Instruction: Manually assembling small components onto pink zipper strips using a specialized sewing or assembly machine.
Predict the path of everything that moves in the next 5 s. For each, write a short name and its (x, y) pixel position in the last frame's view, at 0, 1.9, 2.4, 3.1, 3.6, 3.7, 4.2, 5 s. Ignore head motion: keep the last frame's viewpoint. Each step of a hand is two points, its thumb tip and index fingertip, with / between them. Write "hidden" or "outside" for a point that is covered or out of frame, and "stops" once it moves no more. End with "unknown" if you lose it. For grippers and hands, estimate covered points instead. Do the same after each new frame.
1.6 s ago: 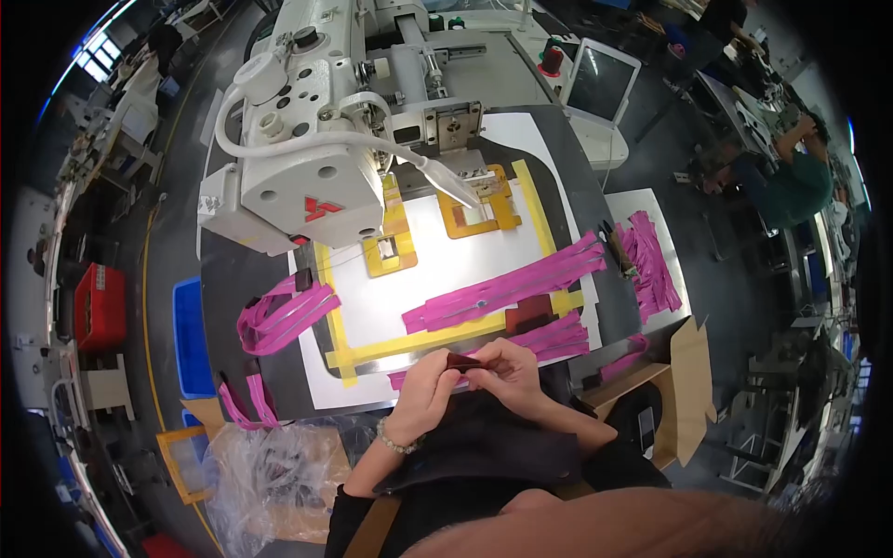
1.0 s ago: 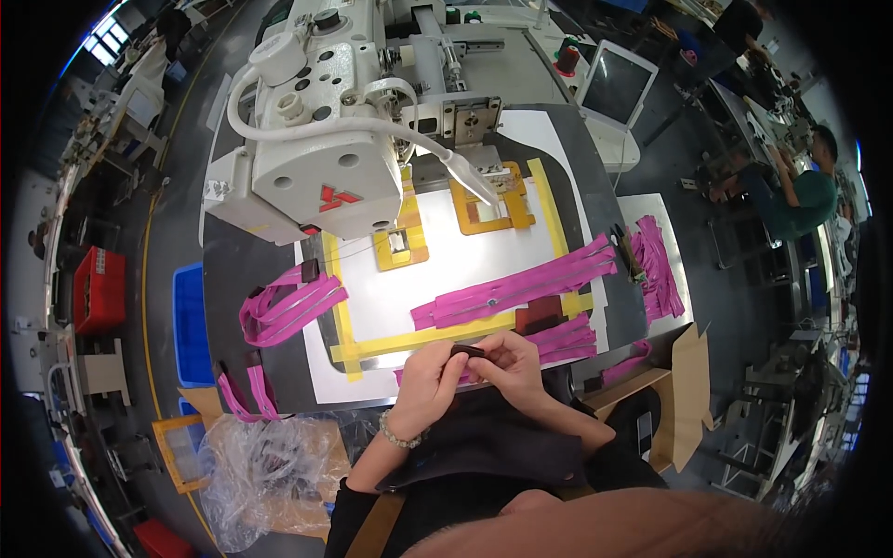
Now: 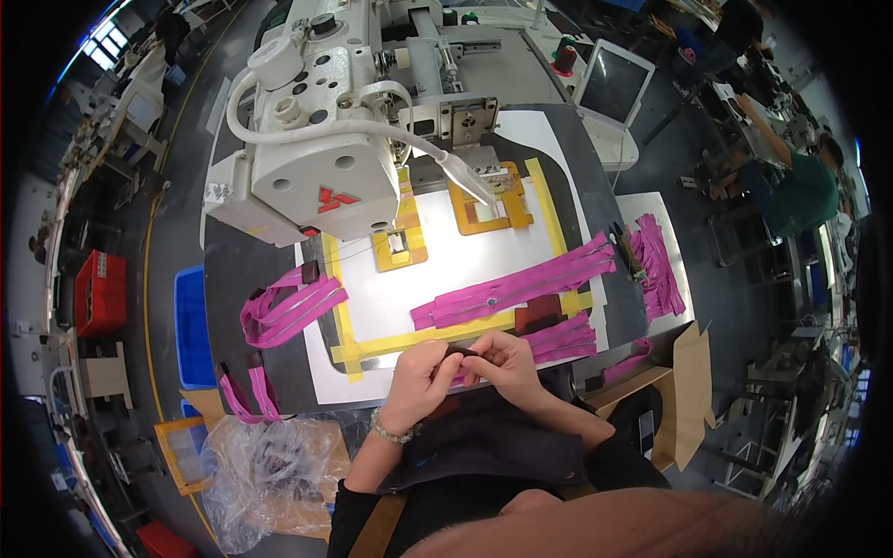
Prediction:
small dark red leather tab: (460, 353) (444, 343) (439, 346) (434, 342) (398, 245) stops
left hand: (457, 355)/(450, 361) (444, 348)/(441, 353) (437, 344)/(434, 359) (424, 332)/(423, 351) (394, 274)/(386, 257) (394, 273)/(389, 251) (400, 274)/(396, 253) (393, 279)/(395, 254)
right hand: (466, 360)/(467, 358) (447, 360)/(460, 362) (443, 360)/(458, 361) (432, 356)/(451, 358) (397, 244)/(413, 252) (397, 241)/(412, 248) (401, 243)/(416, 250) (444, 259)/(414, 251)

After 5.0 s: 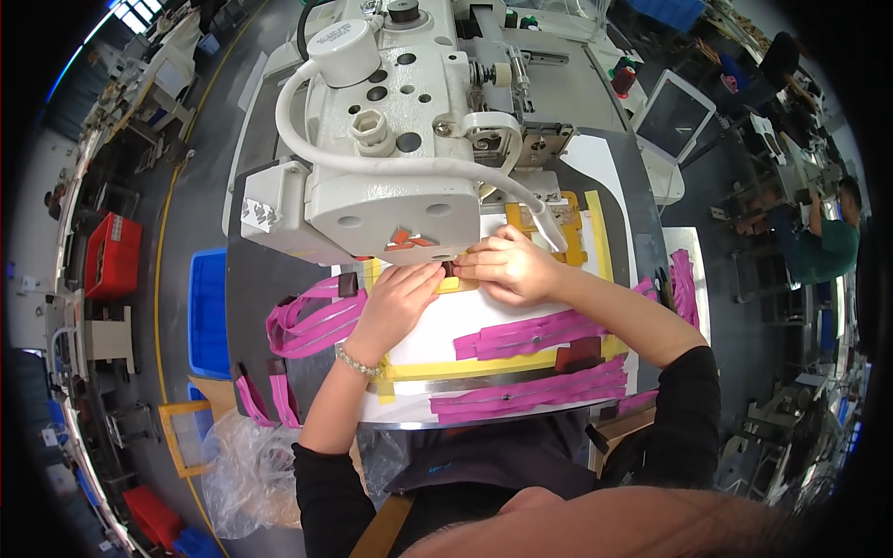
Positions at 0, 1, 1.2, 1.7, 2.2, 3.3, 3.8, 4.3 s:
pink zipper strip: (555, 328) (542, 331) (543, 332) (544, 330) (557, 298) (529, 261) (544, 266) (543, 265)
right hand: (488, 283)/(459, 273) (546, 343)/(547, 329) (546, 341)/(549, 331) (549, 354)/(542, 339) (557, 297)/(543, 288) (474, 225)/(475, 212) (492, 288)/(471, 268) (499, 281)/(491, 268)

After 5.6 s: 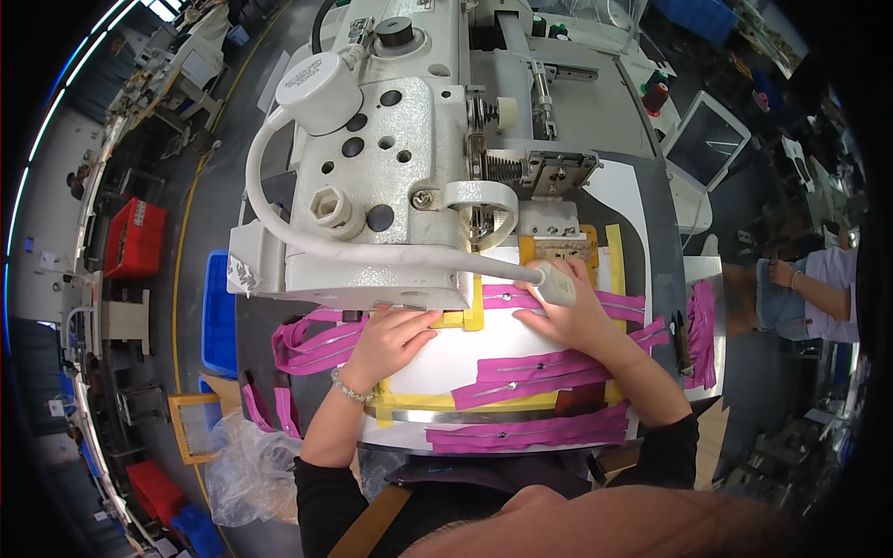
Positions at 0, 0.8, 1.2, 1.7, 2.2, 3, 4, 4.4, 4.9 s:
pink zipper strip: (536, 297) (630, 321) (765, 374) (753, 320) (700, 335) hidden hidden hidden hidden
pink zipper strip: (555, 363) (555, 363) (555, 363) (555, 363) (555, 363) (564, 355) (564, 300) (553, 285) (540, 285)
left hand: (432, 334)/(439, 312) (445, 350)/(458, 328) (442, 343)/(453, 326) (436, 337)/(445, 323) (439, 337)/(448, 323) (451, 340)/(461, 321) (458, 335)/(467, 309) (457, 333)/(469, 306) (455, 335)/(464, 323)
right hand: (523, 314)/(522, 287) (650, 338)/(654, 330) (776, 381)/(776, 379) (759, 338)/(757, 334) (705, 395)/(702, 391) (547, 367)/(549, 346) (534, 297)/(538, 297) (522, 279)/(524, 279) (508, 279)/(508, 277)

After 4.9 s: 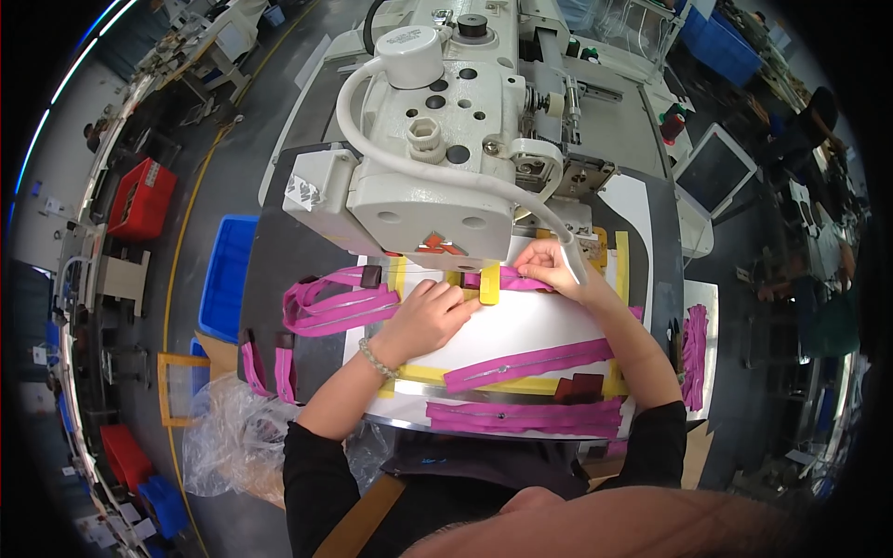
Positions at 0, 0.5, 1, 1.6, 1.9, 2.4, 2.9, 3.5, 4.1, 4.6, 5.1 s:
pink zipper strip: (547, 282) (545, 285) (540, 287) (545, 292) (541, 296) (549, 297) (557, 297) (792, 347) (729, 339) (691, 351) hidden
left hand: (464, 317)/(475, 306) (465, 320)/(478, 310) (465, 329)/(480, 317) (475, 339)/(489, 309) (474, 340)/(487, 310) (461, 334)/(476, 318) (452, 323)/(463, 315) (448, 316)/(455, 308) (443, 314)/(451, 306) (446, 321)/(456, 313) (449, 314)/(459, 305)
right hand: (520, 270)/(520, 268) (520, 274)/(520, 272) (525, 274)/(526, 274) (527, 272)/(522, 264) (524, 271)/(525, 267) (519, 281)/(517, 277) (552, 294)/(547, 273) (792, 347)/(803, 328) (740, 359)/(740, 357) (729, 383)/(729, 379) (577, 365)/(575, 341)

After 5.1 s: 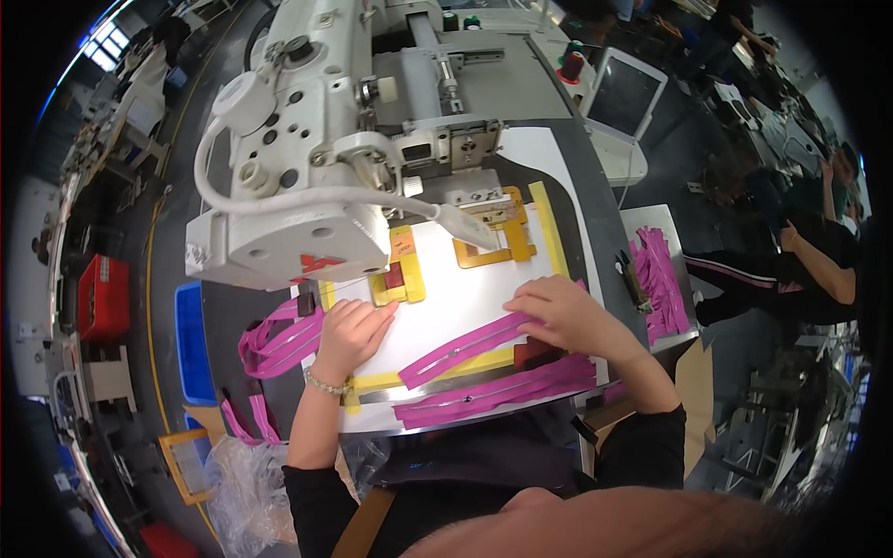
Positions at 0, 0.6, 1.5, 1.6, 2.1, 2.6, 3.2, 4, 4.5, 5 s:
pink zipper strip: (491, 335) (499, 334) (509, 261) (507, 260) (489, 255) (477, 261) (493, 261) (552, 241) (546, 246) (544, 248)
left hand: (388, 318)/(393, 307) (402, 317)/(408, 289) (412, 317)/(409, 284) (412, 318)/(409, 284) (412, 322)/(414, 303) (417, 330)/(425, 309) (418, 335)/(426, 314) (420, 334)/(425, 313) (419, 340)/(426, 322) (421, 351)/(432, 322)
right hand: (526, 329)/(515, 306) (476, 360)/(465, 342) (487, 261)/(499, 263) (484, 260)/(496, 261) (451, 261)/(465, 262) (448, 256)/(454, 255) (446, 257)/(451, 251) (460, 290)/(441, 274) (468, 293)/(442, 282) (466, 299)/(443, 287)

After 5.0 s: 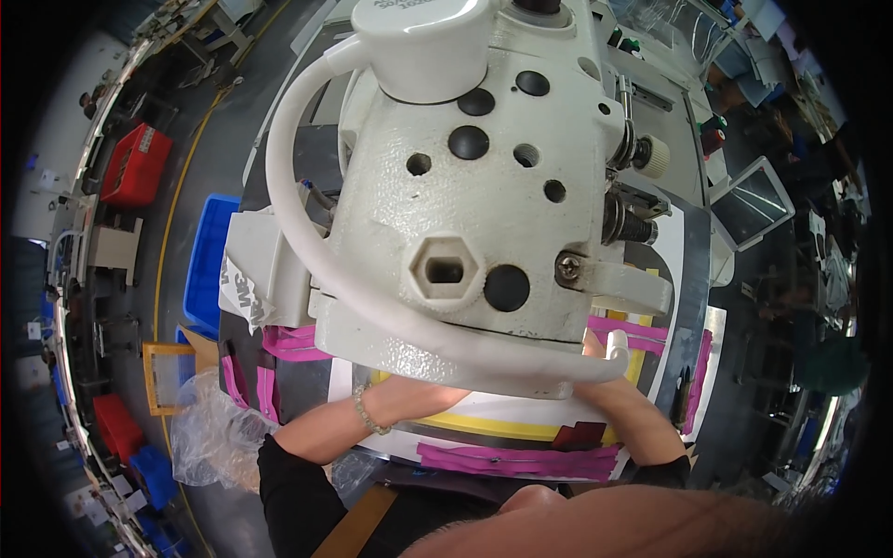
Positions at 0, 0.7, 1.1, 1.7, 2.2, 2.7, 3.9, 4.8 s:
pink zipper strip: (628, 335) (626, 333) (627, 334) (626, 333) (628, 332) (635, 332) (637, 331) (603, 331)
left hand: (463, 381)/(485, 357) (463, 377)/(483, 352) (468, 387)/(479, 357) (480, 384)/(483, 356) (473, 380)/(489, 358) (467, 375)/(476, 367) (476, 375)/(492, 353) (482, 378)/(490, 354)

